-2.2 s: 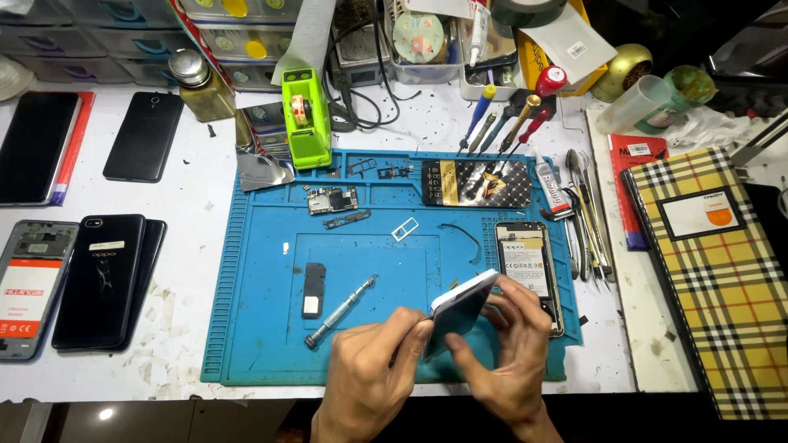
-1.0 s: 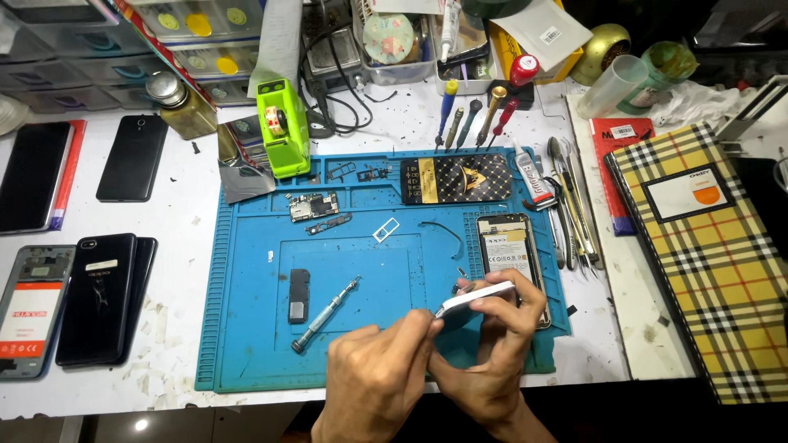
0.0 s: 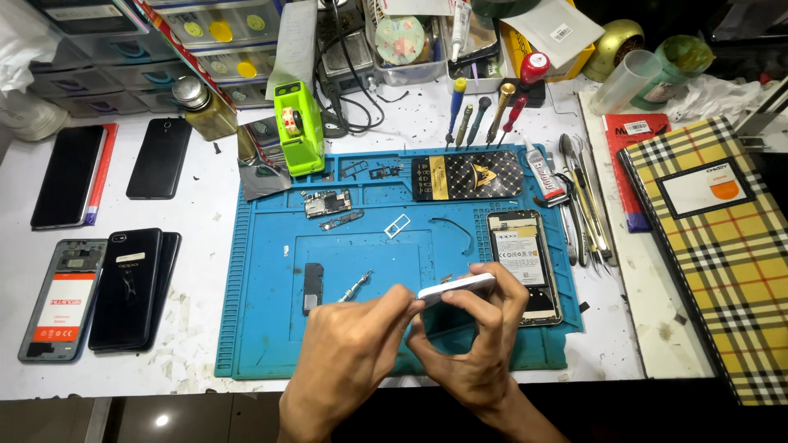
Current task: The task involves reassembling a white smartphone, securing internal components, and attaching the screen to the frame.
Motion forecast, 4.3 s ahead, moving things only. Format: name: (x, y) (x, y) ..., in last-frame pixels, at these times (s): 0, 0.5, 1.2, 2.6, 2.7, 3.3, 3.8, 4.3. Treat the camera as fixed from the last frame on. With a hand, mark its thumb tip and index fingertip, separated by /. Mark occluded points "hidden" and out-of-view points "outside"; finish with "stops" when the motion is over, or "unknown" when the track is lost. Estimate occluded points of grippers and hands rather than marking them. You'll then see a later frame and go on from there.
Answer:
white smartphone: (456, 297) (462, 287) (491, 287) (472, 280) (470, 282) (463, 285) (461, 290) (455, 291)
left hand: (418, 307)/(403, 318) (408, 302)/(408, 305) (438, 302)/(430, 313) (426, 295)/(417, 304) (425, 295)/(414, 305) (427, 313)/(421, 306) (430, 321)/(452, 282) (434, 307)/(415, 308)
right hand: (419, 315)/(452, 294) (434, 308)/(488, 268) (475, 289)/(500, 261) (450, 285)/(464, 281) (449, 286)/(462, 282) (443, 296)/(459, 291) (449, 305)/(462, 266) (456, 293)/(479, 258)

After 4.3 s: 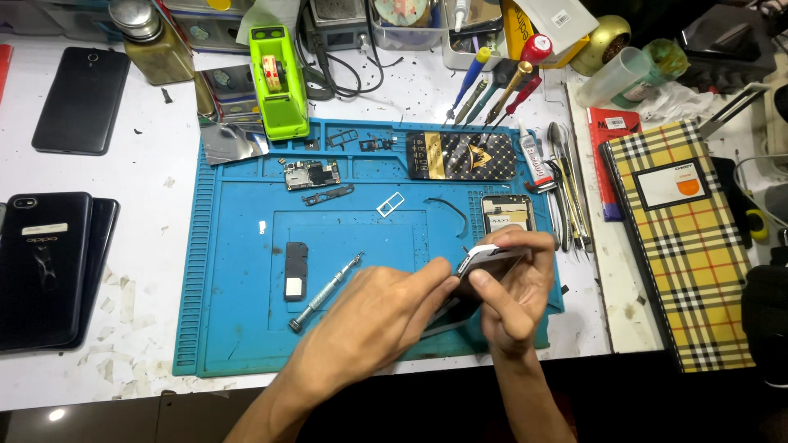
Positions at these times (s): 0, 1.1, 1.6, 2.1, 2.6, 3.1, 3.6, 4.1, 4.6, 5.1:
white smartphone: (477, 277) (492, 280) (499, 274) (506, 276) (494, 274) (496, 276) (486, 276) (483, 273) stops
left hand: (454, 293)/(432, 294) (443, 324)/(441, 326) (461, 317)/(444, 317) (468, 320)/(448, 320) (435, 305)/(421, 317) (433, 311)/(421, 320) (423, 305)/(414, 313) (423, 299)/(414, 308) (423, 295)/(416, 302) (419, 293)/(416, 301)
right hand: (477, 279)/(503, 243) (505, 283)/(519, 256) (489, 299)/(515, 251) (485, 303)/(528, 254) (485, 280)/(525, 237) (473, 276)/(530, 233) (459, 272)/(519, 232) (452, 268)/(511, 229) (451, 267)/(507, 226) (454, 262)/(509, 221)

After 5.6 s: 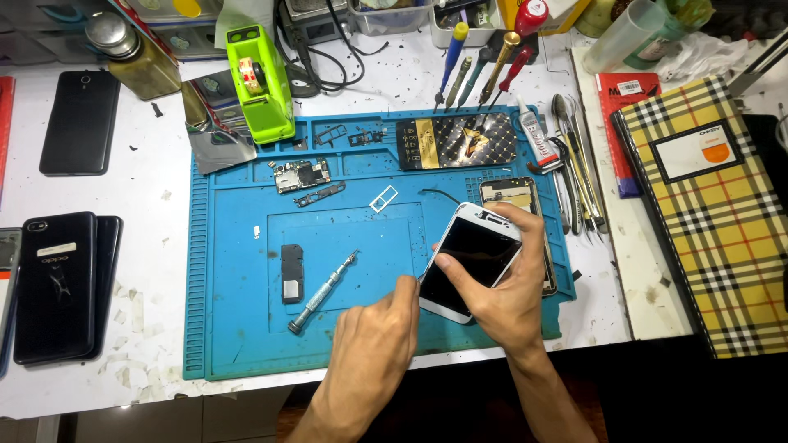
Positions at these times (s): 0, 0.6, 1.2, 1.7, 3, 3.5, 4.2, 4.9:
white smartphone: (469, 262) (467, 262) (465, 256) (465, 254) (439, 305) (456, 286) (450, 260) (450, 268)
small thin pry tool: (420, 279) (386, 295) (348, 312) (386, 288) (400, 282) (403, 247) (406, 207) (405, 216)
left hand: (412, 295)/(408, 304) (408, 303)/(408, 313) (339, 318)/(352, 331) (377, 296)/(386, 308) (380, 278)/(380, 279) (403, 235)/(406, 242) (393, 209)/(399, 214) (391, 218)/(395, 228)
right hand: (439, 257)/(492, 209) (441, 256)/(493, 210) (439, 258)/(489, 208) (447, 251)/(496, 202) (479, 298)/(413, 251) (470, 259)/(412, 281) (447, 226)/(394, 222) (444, 233)/(393, 230)

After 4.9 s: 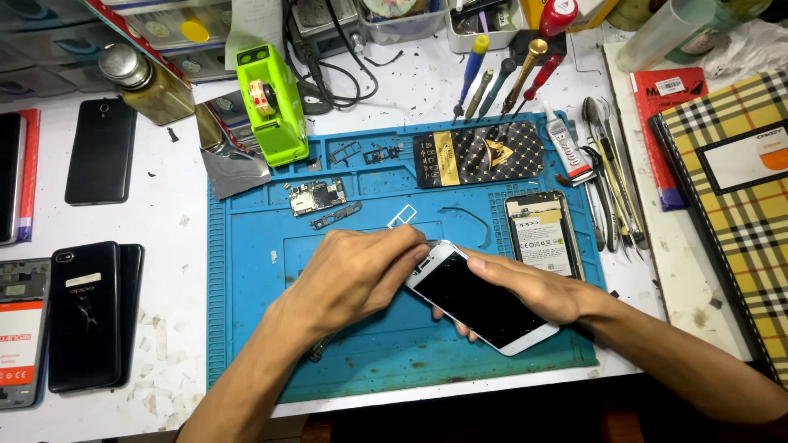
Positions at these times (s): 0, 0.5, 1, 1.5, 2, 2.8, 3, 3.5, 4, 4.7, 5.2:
white smartphone: (481, 298) (481, 305) (468, 309) (438, 313) (430, 314) (416, 321) (414, 319) (412, 321) (412, 317) (412, 319) (410, 326)
left hand: (417, 247)/(421, 256) (413, 262)/(418, 273) (396, 271)/(408, 281) (368, 309)/(389, 304) (370, 313)/(387, 307) (356, 311)/(368, 318) (362, 308)/(373, 315) (356, 313)/(362, 323) (361, 309)/(365, 315) (365, 306)/(375, 317) (366, 316)/(375, 322)
right hand: (474, 263)/(418, 255) (469, 271)/(414, 271) (461, 285)/(410, 273) (452, 321)/(423, 293) (445, 325)/(413, 293) (423, 337)/(400, 308) (423, 337)/(400, 308) (423, 335)/(391, 308) (425, 332)/(391, 306) (424, 337)/(392, 308) (421, 343)/(387, 310)

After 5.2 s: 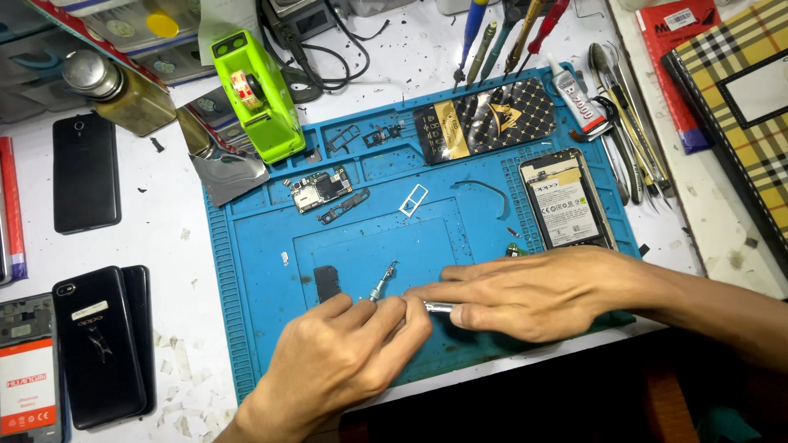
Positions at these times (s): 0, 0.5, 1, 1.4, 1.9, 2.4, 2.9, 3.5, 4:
white smartphone: (441, 308) (439, 312) (440, 313) (444, 313) (447, 322) (446, 328) stops
left hand: (396, 304)/(405, 309) (402, 316)/(408, 317) (412, 322)/(418, 320) (421, 320)/(426, 322) (427, 337)/(427, 338) (418, 346)/(421, 345) (414, 338)/(418, 342) (417, 349)/(415, 352) (415, 346)/(416, 348)
right hand: (456, 323)/(412, 295) (454, 326)/(409, 298) (458, 326)/(411, 302) (460, 326)/(408, 302) (466, 341)/(413, 306) (463, 347)/(414, 313) (460, 339)/(411, 314) (459, 346)/(412, 322) (459, 337)/(409, 327)

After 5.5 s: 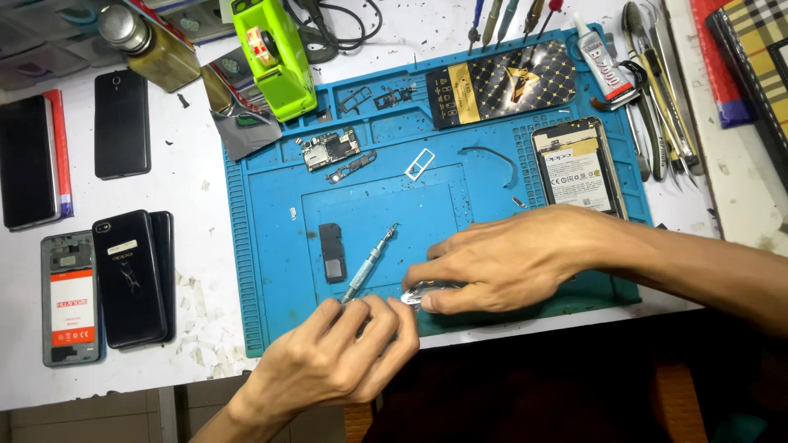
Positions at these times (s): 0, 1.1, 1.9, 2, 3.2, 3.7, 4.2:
small thin pry tool: hidden hidden hidden hidden hidden (402, 330) (371, 316)
left hand: (388, 310)/(394, 309) (379, 312)/(389, 310) (380, 309)/(383, 311) (386, 311)/(383, 313) (380, 320)/(387, 328) (382, 330)/(385, 326) (366, 325)/(367, 317)
right hand: (426, 309)/(432, 303) (417, 304)/(410, 300) (414, 306)/(407, 304) stops

